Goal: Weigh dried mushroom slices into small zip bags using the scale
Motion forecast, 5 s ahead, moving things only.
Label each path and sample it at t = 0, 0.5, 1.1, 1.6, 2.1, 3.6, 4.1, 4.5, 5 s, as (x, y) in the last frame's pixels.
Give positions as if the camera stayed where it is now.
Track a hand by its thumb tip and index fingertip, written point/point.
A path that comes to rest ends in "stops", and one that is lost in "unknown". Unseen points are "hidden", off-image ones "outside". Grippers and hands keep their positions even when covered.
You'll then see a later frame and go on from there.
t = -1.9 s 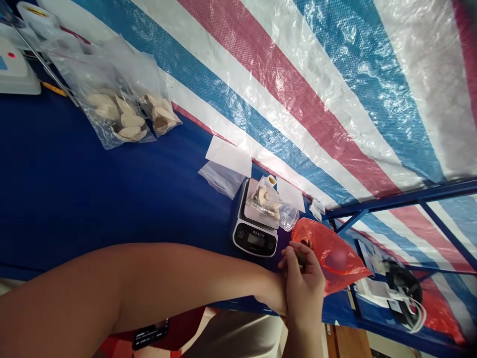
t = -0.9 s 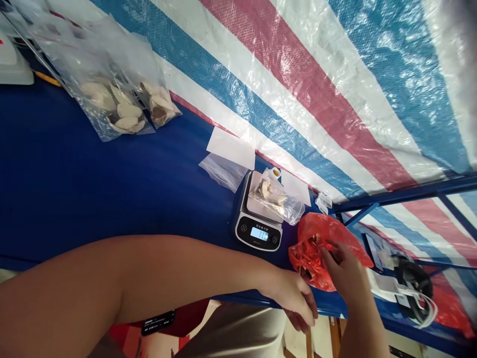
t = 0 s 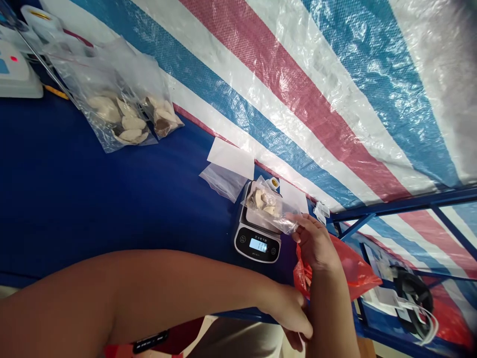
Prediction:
small clear zip bag of mushroom slices: (271, 208) (274, 210) (286, 190) (269, 194) (266, 176) (284, 196) (282, 193) (294, 195) (306, 190)
pale dried mushroom slice: hidden hidden hidden (268, 210) (282, 217) hidden hidden (309, 236) (309, 236)
left hand: (309, 356)/(310, 350) (263, 184)/(247, 185) (272, 184)/(262, 185) (268, 182)/(264, 181) (267, 160)/(262, 159) (279, 177)/(272, 178) (276, 182)/(267, 184) (276, 182)/(279, 193) (275, 178)/(282, 194)
right hand: (296, 218)/(296, 221) (300, 208)/(294, 211) (316, 204)/(312, 203) (277, 217)/(271, 198) (282, 201)/(288, 212) (307, 204)/(305, 208) (301, 205)/(300, 204) (334, 192)/(320, 193) (361, 165)/(337, 178)

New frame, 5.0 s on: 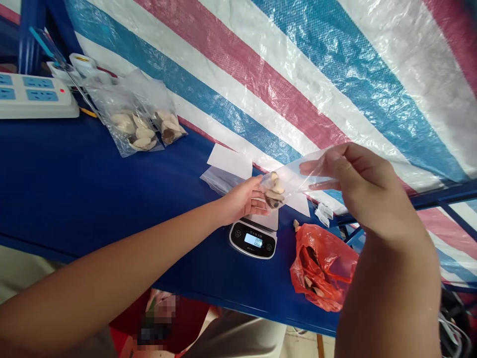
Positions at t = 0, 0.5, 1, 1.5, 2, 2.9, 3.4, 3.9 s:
small clear zip bag of mushroom slices: (289, 182) (277, 187) (276, 185) (271, 212) stops
red plastic bag: (325, 266) (325, 266) (325, 266) (325, 266) (325, 266) (330, 276) (319, 274) (323, 275)
left hand: (265, 174)/(273, 190) (277, 186)/(268, 186) (266, 172)/(256, 177) (242, 166)/(235, 174) (234, 158)/(227, 167) stops
right hand: (327, 153)/(315, 168) (313, 176)/(307, 189) (307, 187)/(302, 195) (317, 223)/(308, 223) unknown

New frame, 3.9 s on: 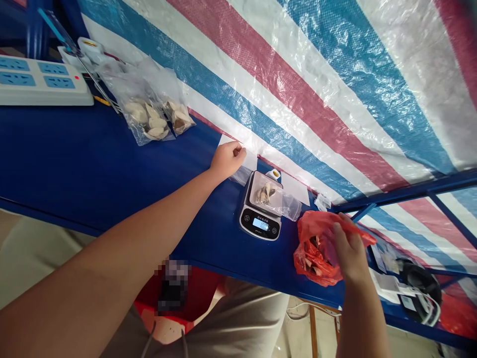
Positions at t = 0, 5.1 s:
right hand: (335, 222)/(336, 215) (320, 201)/(329, 195)

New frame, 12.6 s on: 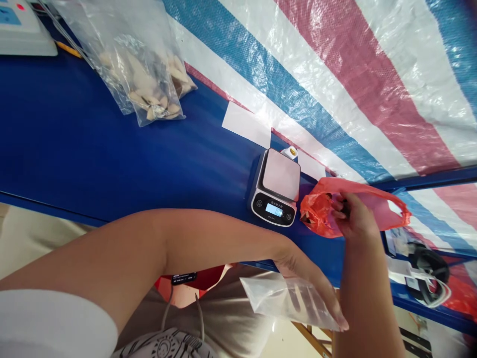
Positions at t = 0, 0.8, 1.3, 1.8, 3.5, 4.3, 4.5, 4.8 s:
red plastic bag: (347, 207) (347, 207) (347, 207) (347, 207) (347, 207) (358, 223) (354, 222) (340, 217)
small clear zip bag: (289, 299) (302, 297) (302, 296) (303, 296) (297, 293) (302, 288) stops
rounded dark mushroom slice: (344, 207) (290, 293) (284, 297) (278, 301) (266, 293) hidden hidden hidden
small dark mushroom slice: hidden hidden (342, 268) (292, 300) (279, 296) (286, 292) stops
left hand: (338, 333)/(342, 332) (350, 317)/(350, 302) unknown
right hand: (335, 191)/(344, 199) (347, 261)/(342, 275) (346, 251)/(340, 265) (353, 250)/(342, 256) (335, 214)/(335, 213) (351, 232)/(354, 236) unknown

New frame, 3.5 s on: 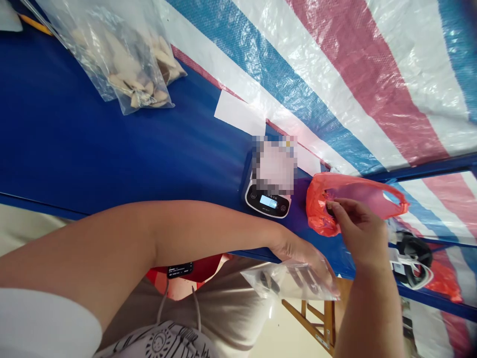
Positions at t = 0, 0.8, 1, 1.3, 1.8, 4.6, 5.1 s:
red plastic bag: (349, 203) (351, 213) (347, 212) (333, 207) (333, 207) (339, 209) (340, 211)
small clear zip bag: (291, 281) (295, 277) (296, 277) (296, 277) (300, 270) (282, 166) (282, 166)
small dark mushroom slice: (274, 285) (280, 281) (282, 283) (281, 282) (288, 279) hidden hidden
long dark-edged mushroom slice: hidden hidden hidden (314, 215) (348, 233) hidden hidden
left hand: (340, 307)/(338, 291) (341, 291)/(334, 272) (341, 293)/(335, 276) (336, 295)/(336, 282) (345, 276)/(335, 260) unknown
right hand: (329, 205)/(329, 205) (344, 222)/(347, 226) unknown

